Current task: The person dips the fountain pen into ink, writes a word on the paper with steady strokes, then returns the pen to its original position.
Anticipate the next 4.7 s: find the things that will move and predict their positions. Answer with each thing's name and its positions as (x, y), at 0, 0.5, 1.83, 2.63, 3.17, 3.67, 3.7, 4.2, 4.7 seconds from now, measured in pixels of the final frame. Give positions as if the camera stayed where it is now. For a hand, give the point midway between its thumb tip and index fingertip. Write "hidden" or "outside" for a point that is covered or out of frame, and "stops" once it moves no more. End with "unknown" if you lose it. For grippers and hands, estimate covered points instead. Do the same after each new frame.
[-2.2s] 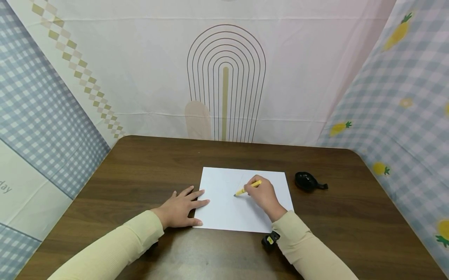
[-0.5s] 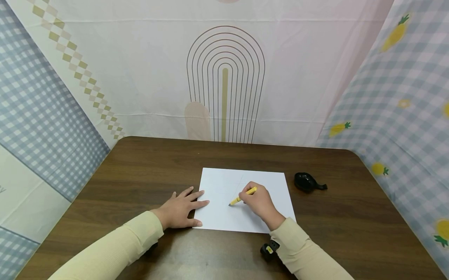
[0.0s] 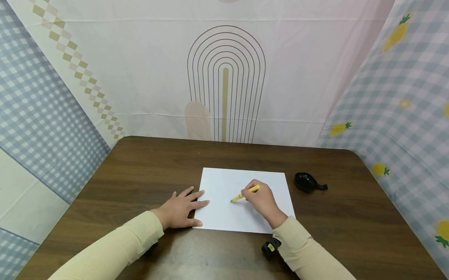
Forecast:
yellow fountain pen: (246, 194) (249, 187) (254, 179) (253, 179) (255, 181) (257, 183) (257, 183) (260, 186) (262, 188)
right hand: (245, 192) (248, 186) (253, 176) (253, 177) (255, 179) (257, 182) (258, 182) (261, 185) (263, 187)

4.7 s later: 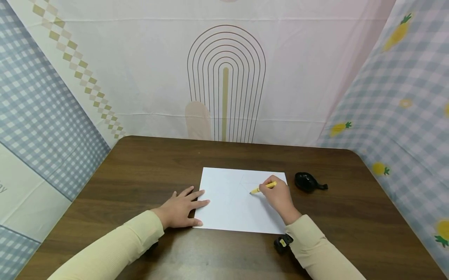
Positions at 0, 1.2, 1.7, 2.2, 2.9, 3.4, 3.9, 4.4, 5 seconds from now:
yellow fountain pen: (263, 188) (270, 195) (272, 196) (276, 198) (277, 200) (278, 200) (281, 196) (288, 191) (298, 185)
right hand: (264, 187) (270, 193) (272, 195) (276, 198) (277, 199) (277, 200) (280, 195) (287, 189) (296, 182)

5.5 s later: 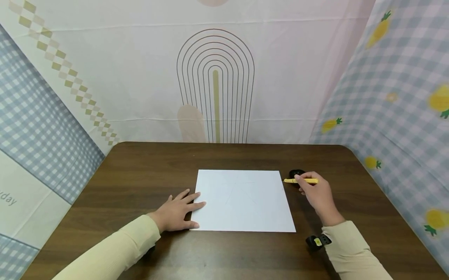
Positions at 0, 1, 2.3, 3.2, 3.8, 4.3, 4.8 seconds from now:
yellow fountain pen: (300, 180) (316, 181) (325, 181) (325, 184) (324, 186) stops
right hand: (298, 177) (320, 176) (328, 181) (328, 186) (327, 189) stops

